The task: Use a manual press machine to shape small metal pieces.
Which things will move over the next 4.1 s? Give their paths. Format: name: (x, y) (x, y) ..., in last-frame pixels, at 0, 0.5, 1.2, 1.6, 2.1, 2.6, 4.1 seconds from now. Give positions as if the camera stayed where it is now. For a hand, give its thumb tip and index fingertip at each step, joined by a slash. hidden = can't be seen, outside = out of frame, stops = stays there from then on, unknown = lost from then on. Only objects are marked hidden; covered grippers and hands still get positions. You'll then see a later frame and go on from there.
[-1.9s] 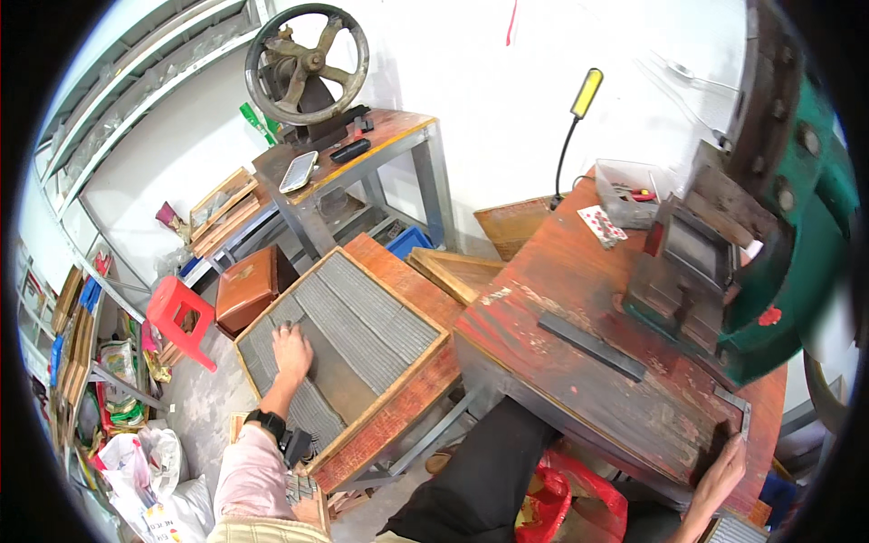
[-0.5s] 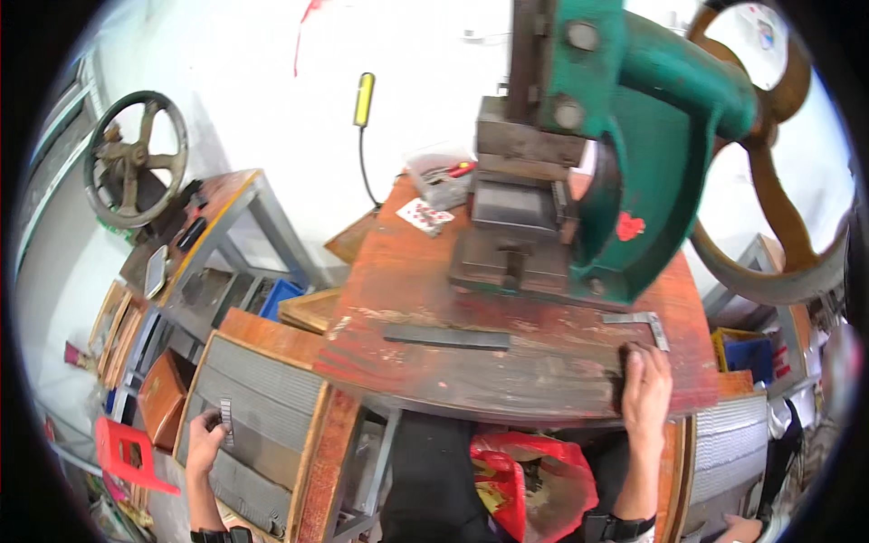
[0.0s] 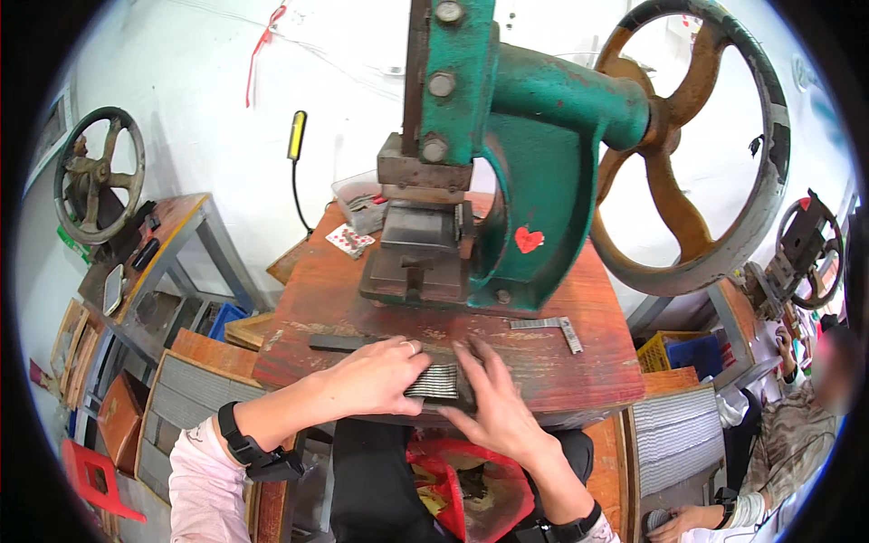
stack of small metal strips: (433, 381) (432, 383) (430, 220) (426, 222) (424, 217) stops
long dark flat bar: (364, 345) (364, 345) (364, 345) (370, 349) (403, 232) (410, 231) (397, 229)
left hand: (415, 406)/(421, 363) (411, 403)/(417, 357) (406, 226)/(369, 169) (355, 368)/(361, 339) (387, 241)/(378, 222) (407, 236)/(393, 209) (406, 231)/(406, 239)
right hand: (450, 403)/(464, 348) (440, 405)/(446, 349) (450, 225)/(483, 194) (455, 226)/(489, 189) (456, 230)/(495, 182) (520, 292)/(550, 225) (740, 50)/(753, 77)

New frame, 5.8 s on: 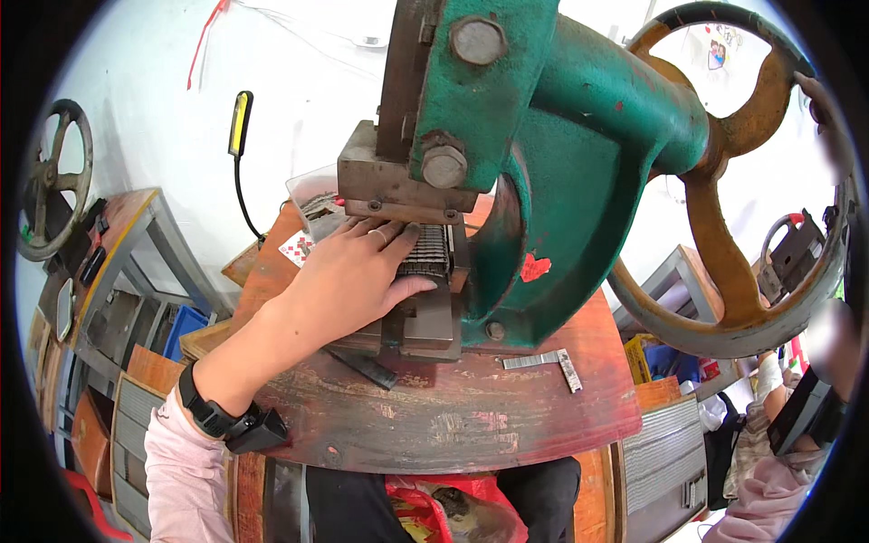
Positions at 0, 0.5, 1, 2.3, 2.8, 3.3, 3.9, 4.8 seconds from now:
stack of small metal strips: (422, 250) (419, 295) (441, 427) (440, 431) (441, 432) (434, 438) (451, 429) (479, 511)
left hand: (423, 283)/(407, 231) (415, 331)/(420, 273) (442, 454)/(439, 386) (426, 454)/(409, 372) (431, 459)/(395, 366) (433, 460)/(393, 367) (454, 455)/(450, 404) (466, 475)/(503, 470)

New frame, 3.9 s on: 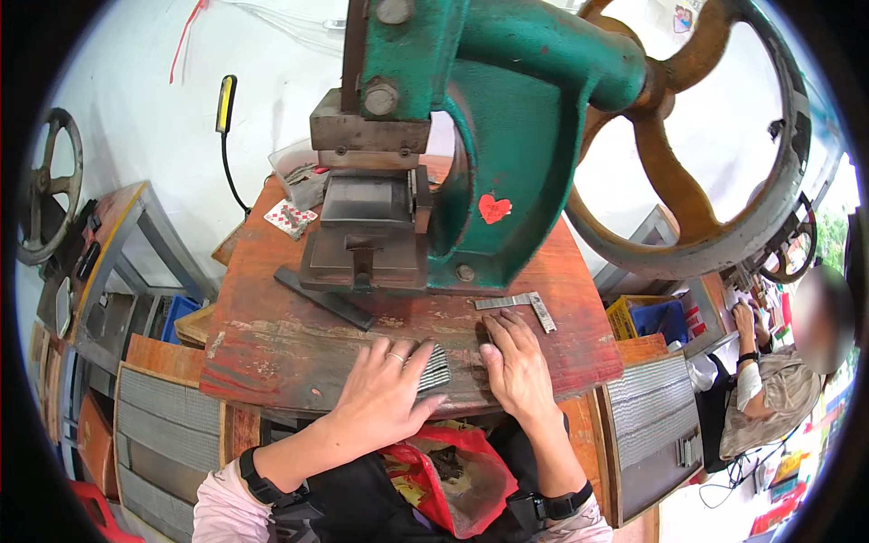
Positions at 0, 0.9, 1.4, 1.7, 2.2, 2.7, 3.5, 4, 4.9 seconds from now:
stack of small metal strips: (428, 368) (453, 443) (457, 455) (437, 487) (200, 451) hidden hidden hidden hidden
stack of small metal strips: hidden hidden hidden hidden hidden hidden (155, 467) (329, 377) (369, 295)
left hand: (434, 397)/(425, 344) (439, 404)/(478, 403) (445, 425)/(476, 426) (431, 466)/(446, 473) (205, 446)/(202, 442) (137, 459)/(124, 450) (155, 467)/(145, 466) (325, 412)/(317, 353) (350, 324)/(319, 239)
right hand: (478, 348)/(489, 319) (476, 334)/(481, 320) (472, 332)/(478, 321) (474, 333)/(482, 325) (515, 326)/(506, 315) (524, 326)/(529, 315) (523, 330)/(519, 319) (459, 374)/(478, 330) (401, 326)/(434, 237)

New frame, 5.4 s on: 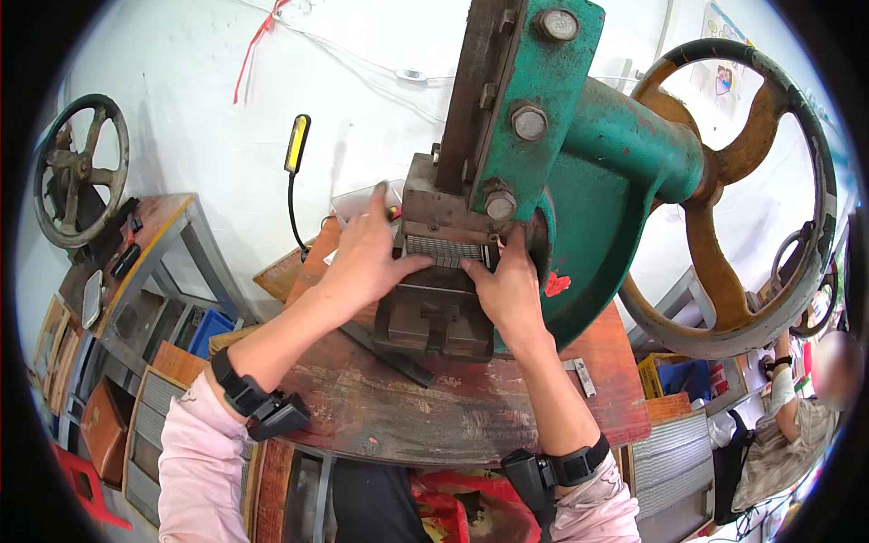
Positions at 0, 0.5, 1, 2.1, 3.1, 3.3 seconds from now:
long dark flat bar: (382, 352) (393, 363) (424, 263) (433, 264) (415, 265) (414, 266)
left hand: (414, 249)/(380, 183) (358, 374)/(368, 345) (416, 270)/(394, 237) (423, 275)/(382, 227) (422, 271)/(390, 253) (421, 268)/(398, 255)
right hand: (471, 265)/(513, 216) (468, 261)/(514, 218) (549, 346)/(584, 287) (777, 103)/(796, 131) (806, 183)/(799, 209) (732, 301)/(735, 300)

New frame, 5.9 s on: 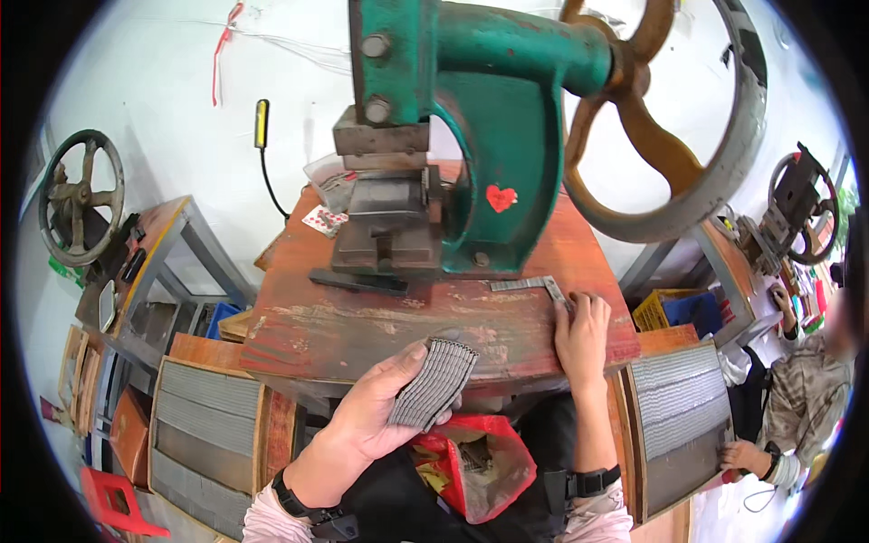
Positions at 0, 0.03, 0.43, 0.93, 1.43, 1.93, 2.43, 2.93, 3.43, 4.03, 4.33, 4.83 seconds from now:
stack of small metal strips: (433, 384) (438, 387) (485, 419) (474, 487) (218, 431) (244, 435) (244, 435) hidden hidden hidden hidden hidden
stack of small metal strips: hidden hidden hidden hidden hidden hidden (222, 452) (201, 447) (412, 340) (406, 342) (381, 220) (398, 190)
left hand: (414, 344)/(448, 340) (420, 349)/(453, 342) (474, 382)/(508, 385) (474, 459)/(483, 466) (229, 435)/(220, 424) (240, 477)/(225, 459) (233, 464)/(205, 443) (205, 449)/(186, 422) (389, 357)/(402, 292) (389, 366)/(382, 302) (370, 244)/(309, 165) (355, 198)/(332, 161)
right hand: (560, 307)/(575, 294) (560, 306)/(575, 295) (557, 303)/(570, 296) (563, 304)/(571, 302) (582, 303)/(589, 297) (599, 300)/(606, 295) (585, 303)/(591, 298) (571, 311)/(576, 307) (438, 366)/(451, 311) (418, 365)/(422, 311) (405, 249)/(463, 161) (413, 194)/(445, 149)

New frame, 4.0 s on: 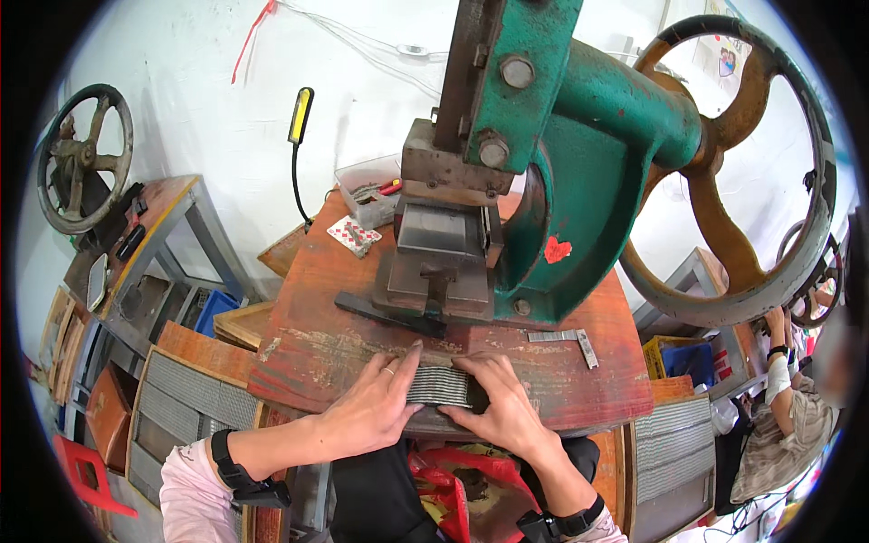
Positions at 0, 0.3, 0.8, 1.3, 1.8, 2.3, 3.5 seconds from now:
stack of small metal strips: (439, 387) (437, 260) (446, 220) stops
long dark flat bar: (390, 315) (390, 315) (390, 315) (399, 268) (428, 233) (430, 234) (415, 233)
left hand: (416, 408)/(419, 343) (418, 282)/(360, 180) (399, 221)/(375, 173) (367, 293)/(374, 267) (418, 241)/(400, 211) (421, 243)/(398, 205) (425, 235)/(417, 236)
right hand: (447, 410)/(458, 356) (456, 292)/(534, 209) (462, 227)/(502, 184) (470, 229)/(505, 188) (549, 314)/(578, 256) unknown

